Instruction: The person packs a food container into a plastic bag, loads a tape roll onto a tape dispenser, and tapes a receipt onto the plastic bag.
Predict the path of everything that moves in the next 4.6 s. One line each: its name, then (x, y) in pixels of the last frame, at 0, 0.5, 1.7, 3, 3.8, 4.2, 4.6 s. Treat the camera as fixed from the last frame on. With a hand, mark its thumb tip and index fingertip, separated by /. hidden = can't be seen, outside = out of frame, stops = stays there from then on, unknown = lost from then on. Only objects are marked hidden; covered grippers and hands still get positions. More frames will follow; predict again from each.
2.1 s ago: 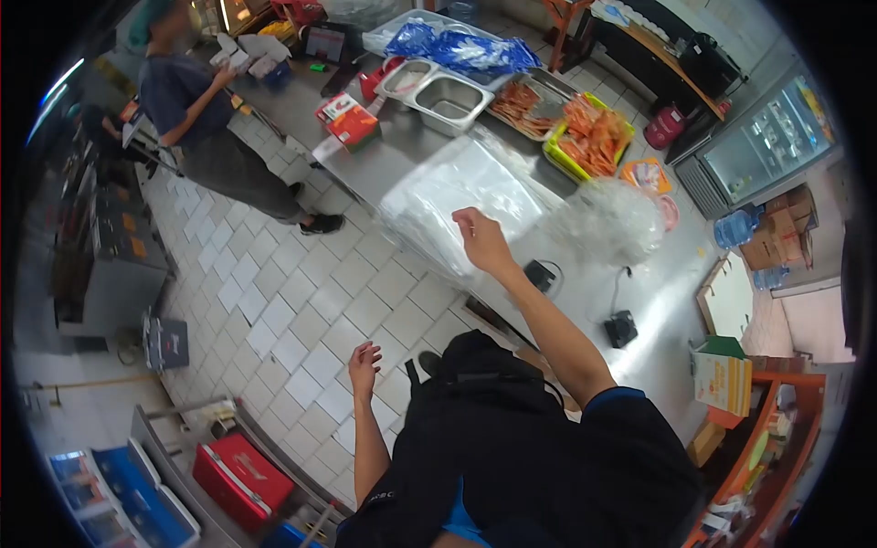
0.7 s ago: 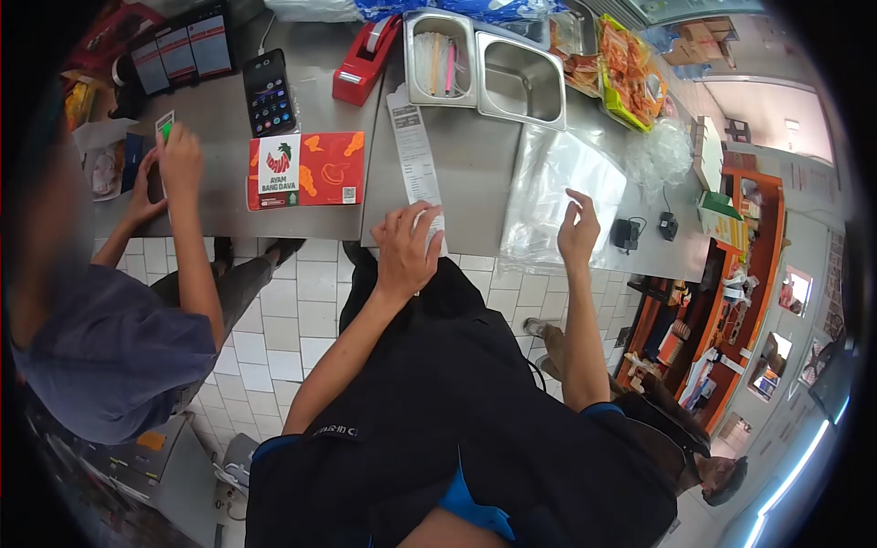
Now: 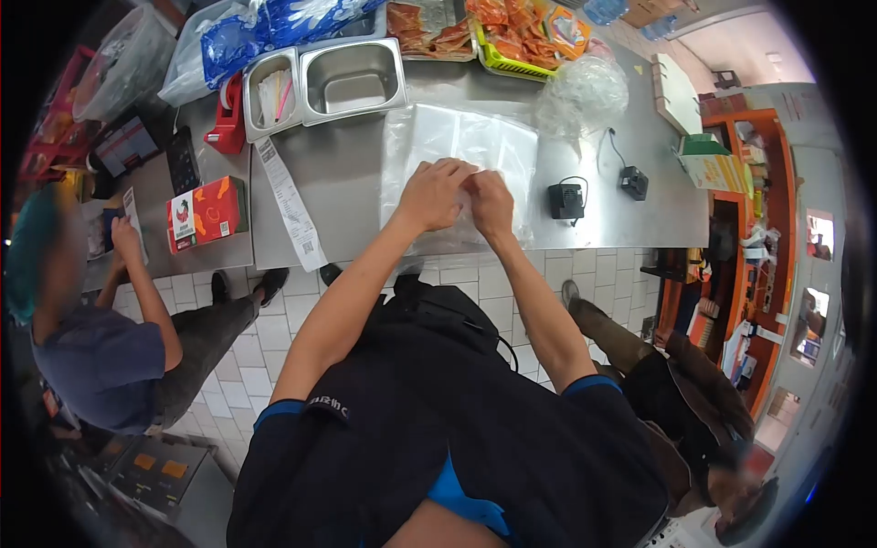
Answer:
red food box: (206, 214) (206, 214) (206, 214) (218, 207) (204, 202) (349, 180) (489, 287)
clear plastic bag: (459, 175) (551, 268) (367, 296) (176, 385) (168, 243) (302, 200) (435, 298)
long white receipt: (290, 205) (290, 205) (290, 205) (290, 205) (290, 205) (199, 258) (236, 222)
left hand: (460, 196)/(471, 168) (472, 250)/(488, 196) (267, 299)/(293, 307) (142, 393)/(144, 383) (177, 339)/(176, 330) (216, 241)/(200, 218) (250, 198)/(239, 192)
right hand: (471, 182)/(470, 179) (633, 214)/(621, 197) (523, 264)/(509, 249) (197, 240)/(167, 205) (199, 170)/(183, 168) (366, 168)/(341, 145) (497, 326)/(530, 286)

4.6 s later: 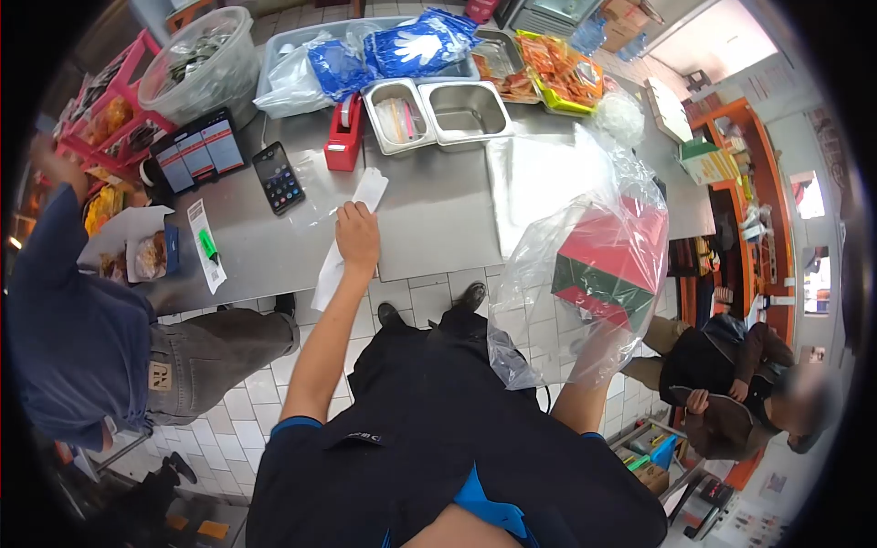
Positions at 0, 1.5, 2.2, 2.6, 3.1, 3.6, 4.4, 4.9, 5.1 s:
red food box: (610, 260) (609, 281) (527, 230) (508, 193) (532, 191) (488, 237) (325, 249) stops
clear plastic bag: (586, 267) (588, 287) (524, 237) (505, 204) (531, 178) (531, 206) (277, 211) (277, 218) (279, 258)
long white receipt: (349, 238) (405, 216) (409, 202) stops
clear disposable plastic glove: hidden hidden hidden hidden hidden hidden (289, 66) (301, 283) (307, 264)
left hand: (372, 212)/(360, 206) (404, 213)/(381, 178) (507, 299)/(520, 284) (464, 231)/(450, 199) (561, 153)/(565, 160) (461, 193)/(466, 196) (221, 258)/(219, 258) (233, 262)/(229, 251) (197, 262)/(194, 250)
right hand: (641, 268)/(646, 245) (634, 264)/(642, 246) (558, 213)/(553, 195) (548, 198)/(534, 199) (509, 207)/(501, 173) (546, 233)/(507, 192) (278, 56)/(276, 50) (274, 305)/(269, 305) (306, 278)/(309, 274)

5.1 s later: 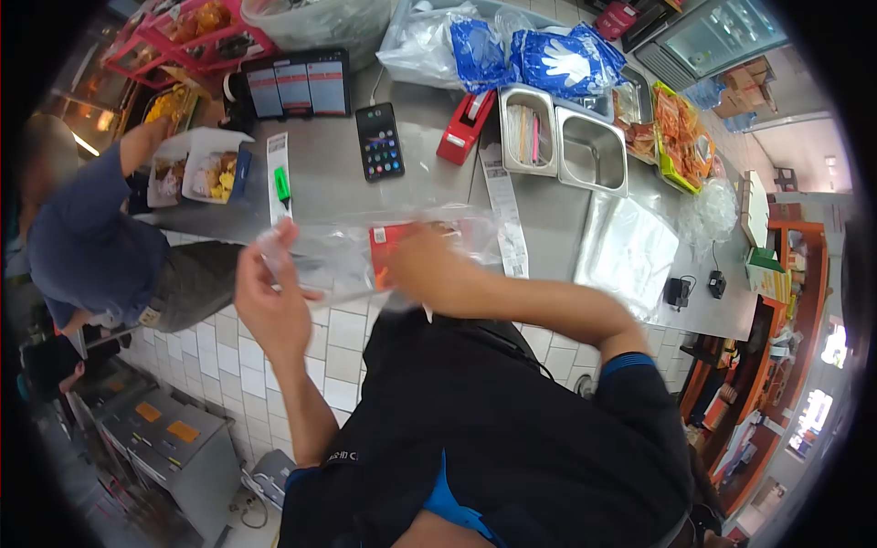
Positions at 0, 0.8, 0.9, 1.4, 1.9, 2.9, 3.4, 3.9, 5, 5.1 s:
red food box: (411, 252) (442, 248) (434, 251) (374, 276) (384, 261) (395, 238) (410, 233) (396, 229) (404, 238) (404, 238)
clear plastic bag: (377, 255) (406, 261) (396, 257) (339, 247) (370, 259) (398, 232) (396, 241) (399, 246) (391, 235) (392, 234)
thin twist tie: hidden hidden hidden hidden hidden (525, 121) (488, 137) (392, 237) (405, 235) (403, 233)
left hand: (289, 243)/(286, 225) (409, 266)/(405, 217) (413, 262)/(408, 217) (350, 254)/(349, 217) (354, 253)/(352, 228) (398, 245)/(392, 225) (395, 250)/(401, 237) (398, 260)/(407, 249) (405, 241)/(404, 233) (401, 238)/(398, 232)
right hand: (393, 274)/(396, 269) (389, 272)/(377, 245) (376, 276)/(365, 250) (418, 267)/(411, 240) (419, 286)/(394, 256) (525, 128)/(532, 124) (500, 151)/(493, 147) (414, 235)/(407, 228) (412, 235)/(415, 227) (409, 233)/(414, 227)

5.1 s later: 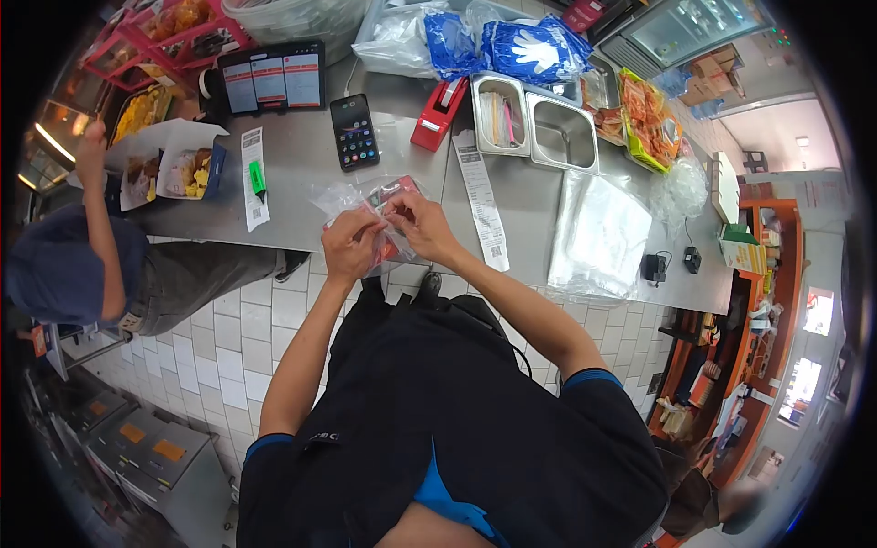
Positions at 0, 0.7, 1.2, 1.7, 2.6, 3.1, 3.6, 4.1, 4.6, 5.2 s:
red food box: (384, 218) (384, 218) (384, 218) (387, 217) (355, 198) (344, 201) stops
clear plastic bag: (370, 219) (370, 218) (378, 217) (375, 218) (347, 202) (336, 214) stops
red tape dispenser: (440, 112) (440, 112) (440, 112) (443, 106) (431, 171) (424, 169) (426, 184) (421, 172) stops
red tape spool hub: (448, 95) (448, 95) (448, 95) (450, 94) (431, 148) (422, 145) (421, 146) (461, 145) (649, 314) (682, 422)
thin whitish used tape roll: (449, 92) (449, 92) (449, 92) (450, 93) (433, 146) (424, 143) (423, 144) (465, 139) (655, 312) (686, 425)
left hand: (381, 221)/(377, 215) (378, 220)/(375, 216) (379, 224)/(378, 216) (382, 242)/(368, 203) (370, 218)/(353, 187) (417, 173)/(405, 125) (422, 167)/(410, 125) (442, 173)/(423, 128) (639, 320)/(646, 288) (688, 433)/(695, 399)
right hand: (388, 216)/(392, 210) (386, 215)/(388, 209) (398, 204)/(400, 203) (417, 122)/(465, 121) (428, 198)/(456, 173) (419, 159)/(438, 144) (428, 162)/(436, 144) (489, 148)/(484, 134) (629, 334)/(655, 335) (660, 435)/(689, 428)

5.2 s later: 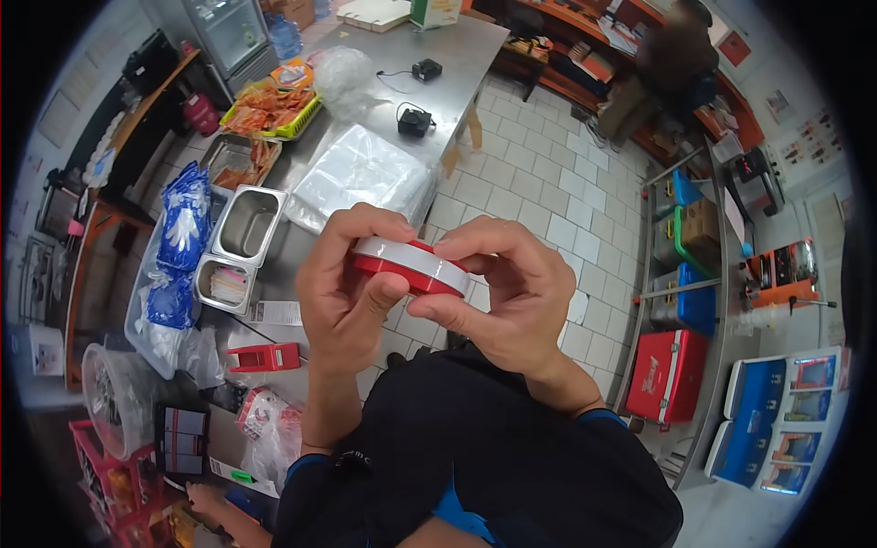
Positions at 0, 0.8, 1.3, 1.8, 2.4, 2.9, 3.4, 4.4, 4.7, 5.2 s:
red tape spool hub: (410, 269) (544, 348) (377, 316) (319, 364) (266, 324) (438, 236) (556, 151) (704, 136) (695, 126) (688, 101)
thin whitish used tape roll: (410, 266) (501, 319) (393, 287) (330, 343) (288, 315) (449, 244) (539, 166) (690, 144) (704, 134) (721, 180)
left hand: (403, 282)/(397, 225) (377, 274)/(408, 220) (416, 262)/(397, 244) (349, 321)/(331, 322) (310, 317)/(287, 296) (451, 253)/(449, 224) (538, 176)/(529, 161) (681, 136)/(680, 145) (679, 122)/(679, 126) (677, 108)/(675, 105)
right hand: (416, 310)/(436, 244) (509, 325)/(516, 292) (453, 284)/(450, 246) (356, 319)/(354, 306) (306, 299)/(308, 288) (463, 244)/(471, 240) (539, 176)/(541, 183) (692, 147)/(688, 144) (703, 139)/(699, 138) (718, 177)/(717, 178)

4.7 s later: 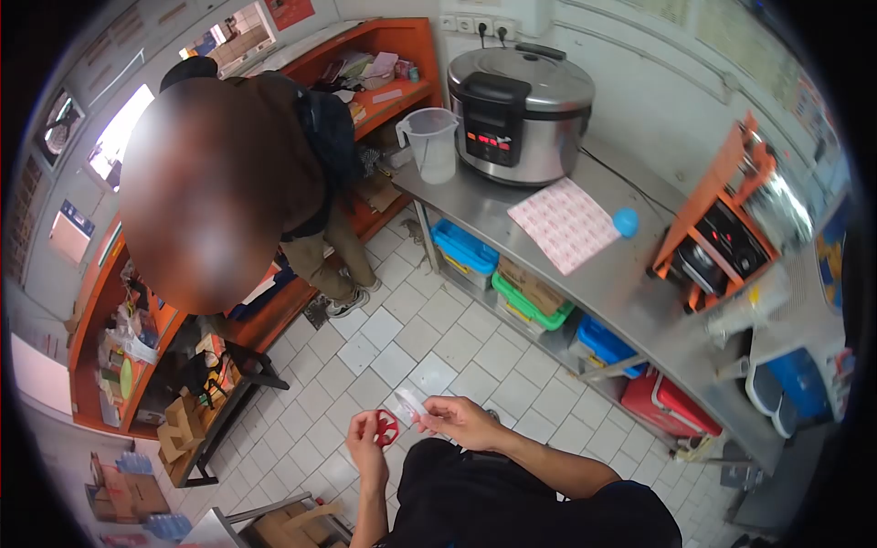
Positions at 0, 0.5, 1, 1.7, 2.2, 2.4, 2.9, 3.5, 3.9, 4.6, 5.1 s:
red tape spool hub: (384, 427) (323, 323) (333, 201) (319, 152) (303, 170) (306, 166) (288, 201) (232, 376) (193, 442) (124, 398) (126, 394)
thin whitish used tape roll: (408, 406) (493, 217) (497, 211) (497, 211) hidden hidden hidden hidden hidden hidden hidden
yellowish wide tape roll: hidden hidden hidden hidden hidden hidden hidden hidden hidden (95, 354) (109, 341)
left hand: (366, 413)/(375, 412) (327, 306)/(321, 301) (349, 201)/(340, 181) (334, 153)/(313, 143) (315, 166)/(311, 159) (317, 161)/(313, 156) (293, 188)/(288, 191) (223, 375)/(224, 372) (187, 443)/(191, 440) (122, 402)/(123, 400) (125, 399)/(127, 400)
right hand: (422, 416)/(417, 418) (485, 222)/(485, 223) (377, 191)/(383, 184) (331, 121)/(331, 125) (300, 113)/(299, 116) (291, 105)/(289, 108) (245, 101)/(239, 110) (118, 361)/(109, 346) (147, 408)/(147, 410) (100, 351)/(100, 350) (108, 344)/(105, 338)

